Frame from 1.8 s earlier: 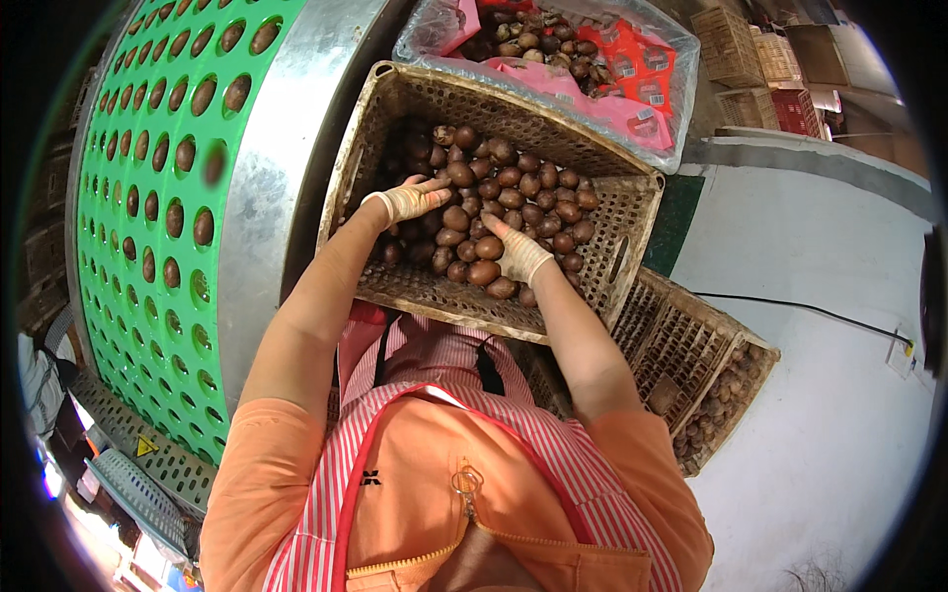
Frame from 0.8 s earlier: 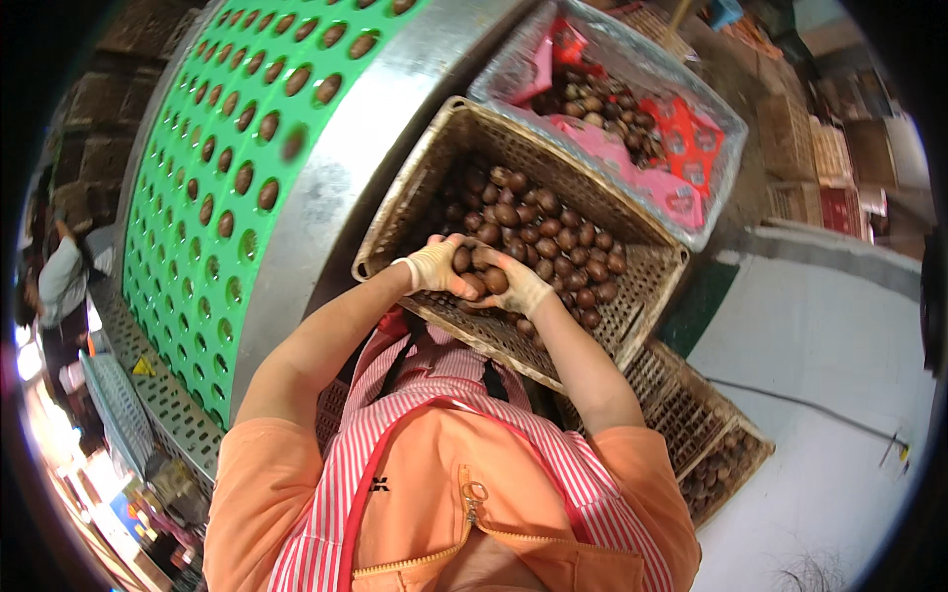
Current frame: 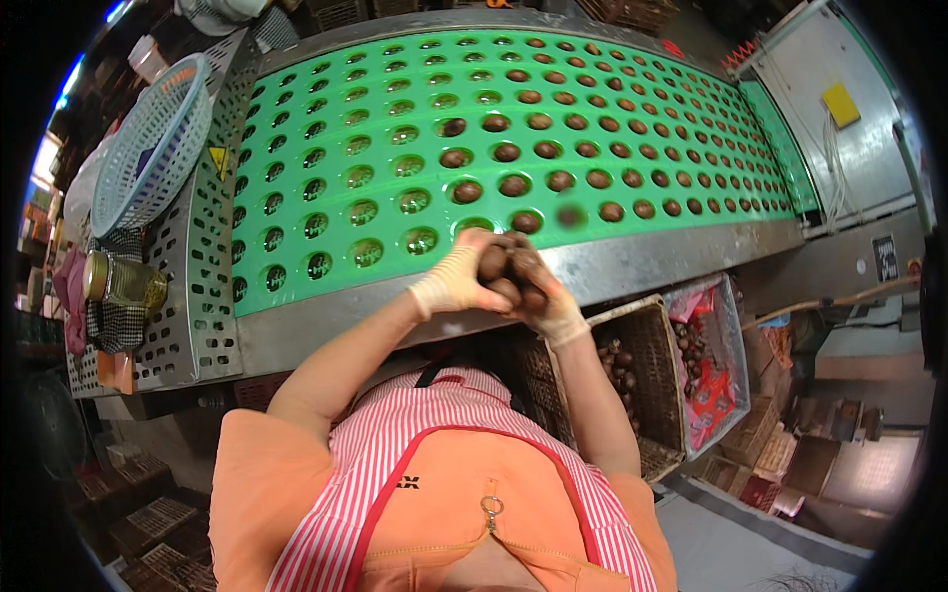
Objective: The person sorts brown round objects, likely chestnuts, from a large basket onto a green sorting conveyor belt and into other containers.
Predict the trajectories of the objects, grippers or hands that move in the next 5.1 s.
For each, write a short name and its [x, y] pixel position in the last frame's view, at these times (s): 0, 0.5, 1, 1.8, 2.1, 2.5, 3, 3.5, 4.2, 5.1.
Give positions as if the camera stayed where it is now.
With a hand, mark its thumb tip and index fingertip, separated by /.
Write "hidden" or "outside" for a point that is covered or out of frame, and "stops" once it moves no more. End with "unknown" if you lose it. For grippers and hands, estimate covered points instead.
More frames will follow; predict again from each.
handful of brown eggs: [510, 271] [347, 231] hidden hidden hidden hidden hidden hidden hidden hidden
handful of brown eggs: hidden hidden hidden hidden hidden hidden hidden [545, 378] [557, 398] [290, 256]
handful of brown eggs: hidden hidden hidden hidden hidden hidden hidden [561, 389] [562, 406] [440, 238]
left hand: [502, 309]/[506, 240] [349, 217]/[360, 211] [372, 170]/[362, 158] [382, 274]/[396, 250] [407, 190]/[404, 164] [362, 204]/[359, 176] [563, 317]/[572, 306] [535, 393]/[548, 372] [548, 409]/[550, 392] [312, 251]/[299, 234]
right hand: [529, 262]/[507, 238] [396, 223]/[404, 207] [413, 158]/[414, 142] [475, 242]/[466, 221] [461, 276]/[463, 252] [617, 377]/[623, 370] [589, 391]/[589, 388] [541, 409]/[551, 384] [554, 412]/[564, 391] [438, 252]/[440, 221]

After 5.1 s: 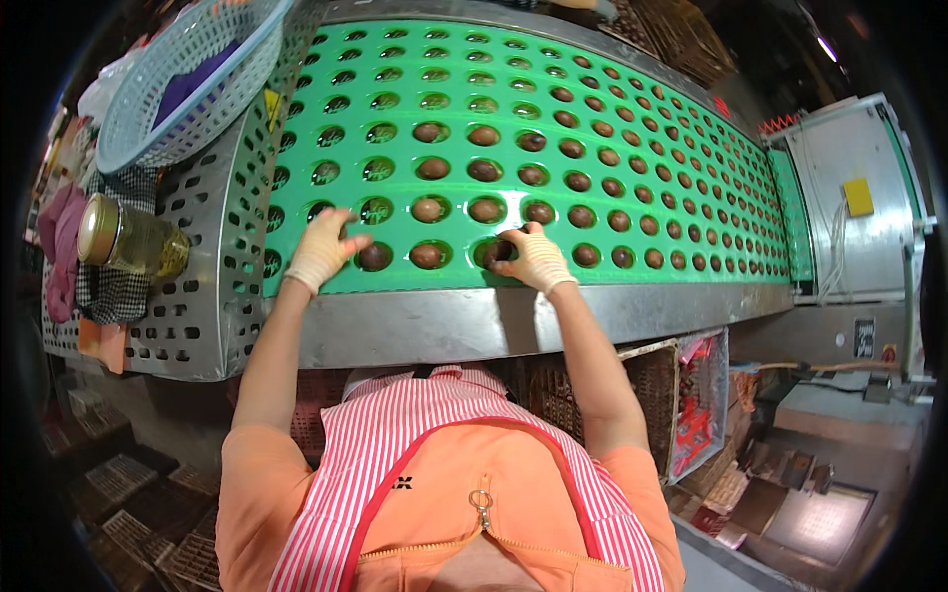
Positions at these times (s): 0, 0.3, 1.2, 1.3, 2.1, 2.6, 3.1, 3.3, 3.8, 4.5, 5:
handful of brown eggs: [338, 237] [360, 176] hidden hidden hidden hidden hidden hidden hidden hidden hidden
handful of brown eggs: [504, 252] [523, 141] hidden hidden hidden hidden hidden hidden hidden hidden hidden
handful of brown eggs: hidden hidden hidden hidden hidden [584, 387] [586, 390] [588, 399] [589, 423] [320, 233] [341, 173]
handful of brown eggs: hidden hidden hidden hidden hidden [601, 430] [592, 423] [589, 429] [579, 432] [625, 445] [451, 199]
left hand: [367, 238]/[351, 214] [339, 146]/[365, 152] [453, 141]/[453, 108] [460, 179]/[462, 140] [612, 384]/[628, 364] [570, 402]/[592, 386] [582, 410]/[589, 388] [579, 420]/[590, 399] [578, 435]/[591, 423] [331, 212]/[317, 206] [342, 180]/[332, 156]
right hand: [500, 266]/[505, 234] [513, 174]/[502, 149] [539, 183]/[539, 162] [528, 225]/[531, 207] [601, 434]/[612, 431] [588, 435]/[602, 421] [581, 431]/[592, 419] [582, 430]/[588, 421] [568, 428]/[574, 419] [635, 431]/[628, 430] [447, 183]/[443, 173]

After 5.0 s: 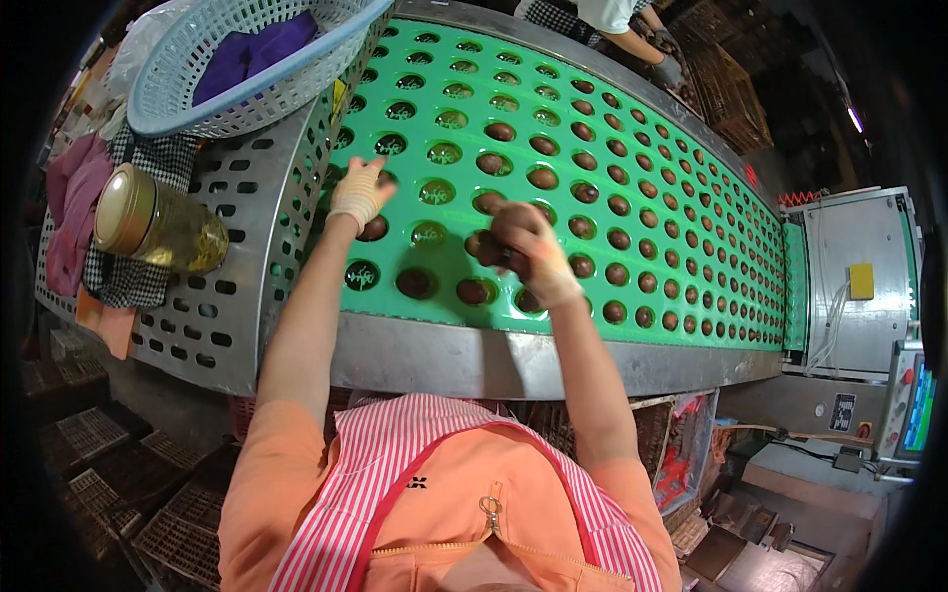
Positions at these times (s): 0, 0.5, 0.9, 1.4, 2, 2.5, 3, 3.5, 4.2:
handful of brown eggs: [379, 182] [373, 148] hidden hidden hidden hidden hidden hidden hidden
handful of brown eggs: [501, 241] [454, 160] hidden hidden hidden hidden hidden hidden hidden
brown egg: hidden hidden hidden hidden hidden [617, 479] [632, 469] [642, 378] [583, 320]
left hand: [380, 190]/[373, 162] [374, 123]/[376, 125] [390, 136]/[394, 127] [439, 164]/[443, 149] [492, 184]/[495, 152] [580, 364]/[604, 337] [628, 411]/[626, 388] [589, 338]/[598, 312] [539, 344]/[554, 330]
right hand: [502, 227]/[495, 211] [455, 190]/[439, 174] [433, 126]/[418, 109] [542, 220]/[545, 203] [633, 435]/[644, 427] [609, 473]/[622, 475] [634, 456]/[628, 454] [651, 364]/[644, 351] [578, 379]/[608, 371]

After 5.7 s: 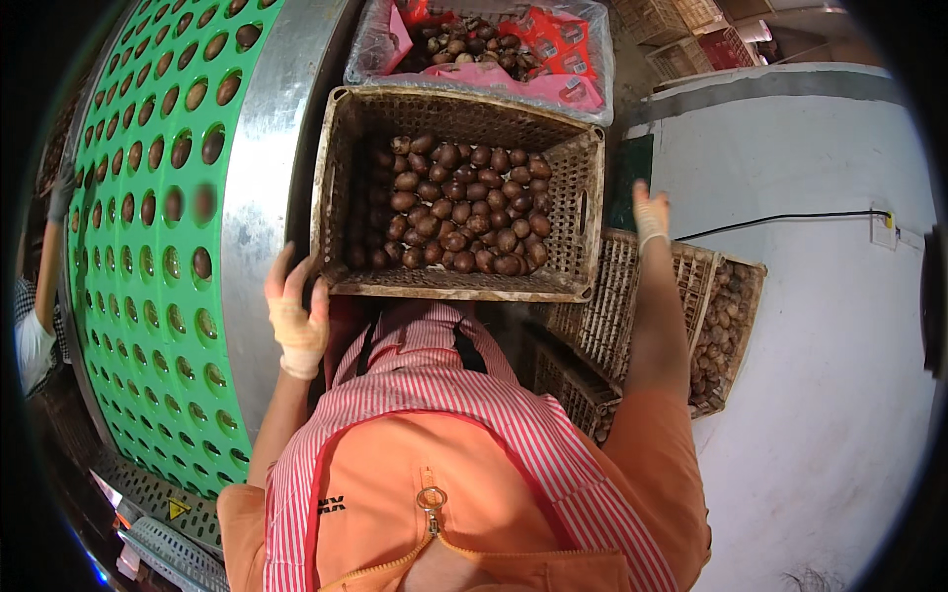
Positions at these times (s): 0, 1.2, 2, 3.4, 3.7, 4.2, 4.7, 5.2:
handful of brown eggs: hidden [445, 177] [441, 179] [390, 147] [201, 248] [189, 353] [170, 357] hidden
left hand: [318, 279]/[310, 255] [386, 143]/[389, 156] [426, 147]/[430, 151] [399, 160]/[372, 103] [204, 260]/[181, 209] [188, 369]/[162, 354] [170, 359]/[152, 343] [138, 299]/[138, 262]
right hand: [634, 177]/[659, 191] [505, 154]/[514, 156] [456, 154]/[454, 174] [394, 97]/[365, 129] [176, 207]/[187, 238] [174, 370]/[176, 340] [162, 236]/[143, 229] [164, 262]/[147, 250]

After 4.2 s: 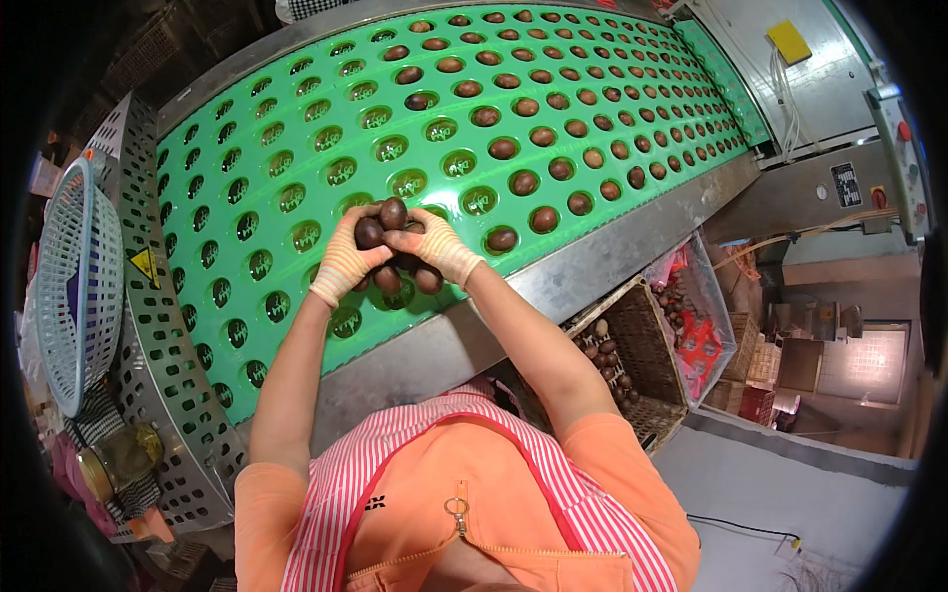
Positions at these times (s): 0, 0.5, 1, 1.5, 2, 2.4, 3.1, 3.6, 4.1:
handful of brown eggs: [394, 244] [379, 219] hidden hidden hidden hidden hidden hidden hidden
cluster of brown eggs: hidden [392, 287] [392, 287] [392, 287] [402, 291] [403, 288] [472, 271] [485, 277] [474, 290]
left hand: [394, 254]/[379, 208] [398, 229]/[389, 193] [407, 151]/[442, 141] [411, 141]/[431, 116] [392, 256]/[391, 231] [367, 225]/[364, 213] [371, 205]/[367, 183] [386, 266]/[393, 243] [402, 304]/[408, 282]
right hand: [388, 238]/[395, 220] [485, 171]/[487, 146] [466, 183]/[470, 156] [463, 208]/[464, 189] [408, 191]/[401, 186] [419, 306]/[392, 272] [463, 282]/[448, 259] [471, 288]/[472, 257] [452, 302]/[465, 277]

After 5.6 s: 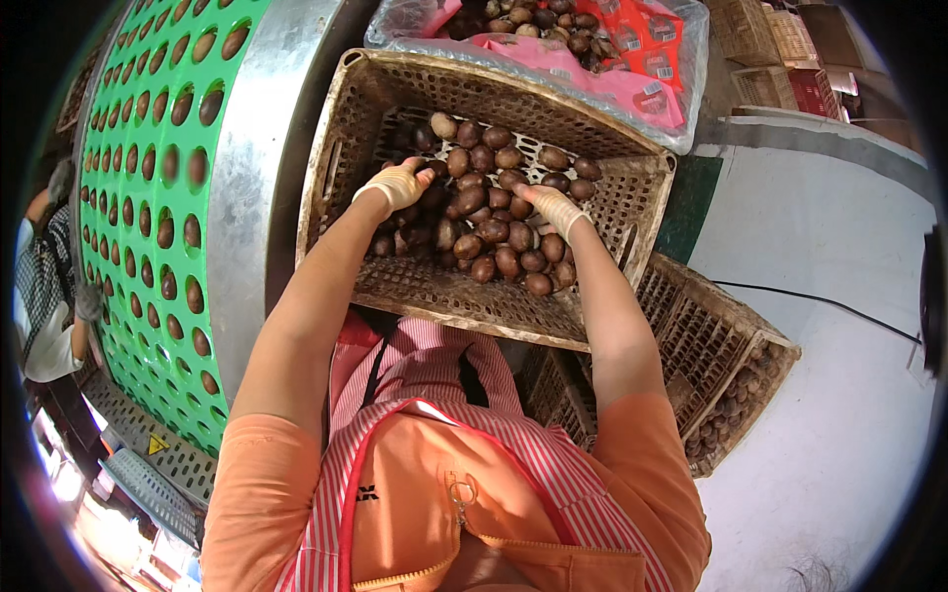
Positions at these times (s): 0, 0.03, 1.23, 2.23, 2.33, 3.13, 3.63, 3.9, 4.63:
handful of brown eggs: [471, 200] [467, 201] [464, 202] [377, 179] [319, 174] [196, 411] [188, 391] [162, 374] hidden
left hand: [432, 177]/[421, 163] [428, 178]/[421, 164] [465, 226]/[454, 177] [373, 195]/[385, 139] [306, 197]/[320, 141] [184, 417]/[184, 398] [191, 392]/[181, 388] [172, 377]/[157, 371] [159, 387]/[148, 382]
right hand: [513, 185]/[521, 191] [510, 185]/[516, 192] [488, 173]/[456, 181] [404, 100]/[374, 141] [332, 93]/[312, 143] [168, 413]/[181, 407] [171, 361]/[166, 347] [155, 313]/[145, 299] [184, 360]/[165, 356]

